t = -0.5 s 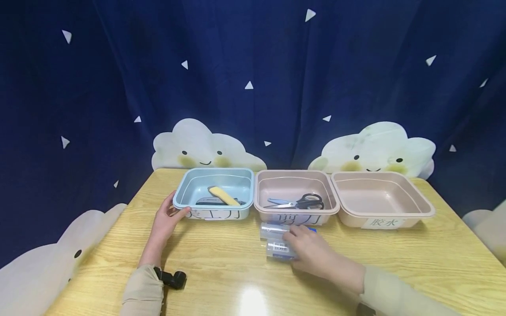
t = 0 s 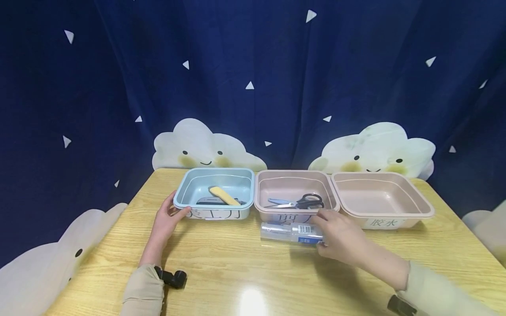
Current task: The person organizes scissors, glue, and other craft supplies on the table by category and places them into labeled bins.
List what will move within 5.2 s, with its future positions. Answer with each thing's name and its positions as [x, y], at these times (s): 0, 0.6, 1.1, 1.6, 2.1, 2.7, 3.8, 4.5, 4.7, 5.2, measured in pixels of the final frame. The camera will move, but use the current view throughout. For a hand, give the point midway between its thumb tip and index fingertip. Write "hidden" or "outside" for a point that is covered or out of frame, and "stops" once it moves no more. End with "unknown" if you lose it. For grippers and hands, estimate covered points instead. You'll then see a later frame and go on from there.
clear glue bottle with blue cap: [315, 234] [348, 211] [364, 198] [368, 194] [366, 200] [364, 203] [363, 192] stops
right hand: [316, 232] [346, 211] [363, 200] [370, 194] [367, 200] [363, 202] [360, 192] [330, 202] [314, 214] [291, 231]

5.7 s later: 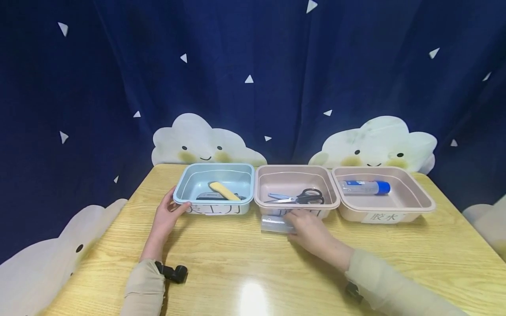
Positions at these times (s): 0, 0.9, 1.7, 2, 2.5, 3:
clear glue bottle with blue cap: [289, 226] [298, 234] [336, 202] [348, 194] [364, 187] [371, 188]
right hand: [288, 227] [301, 231] [341, 202] [353, 194] [367, 187] [377, 188]

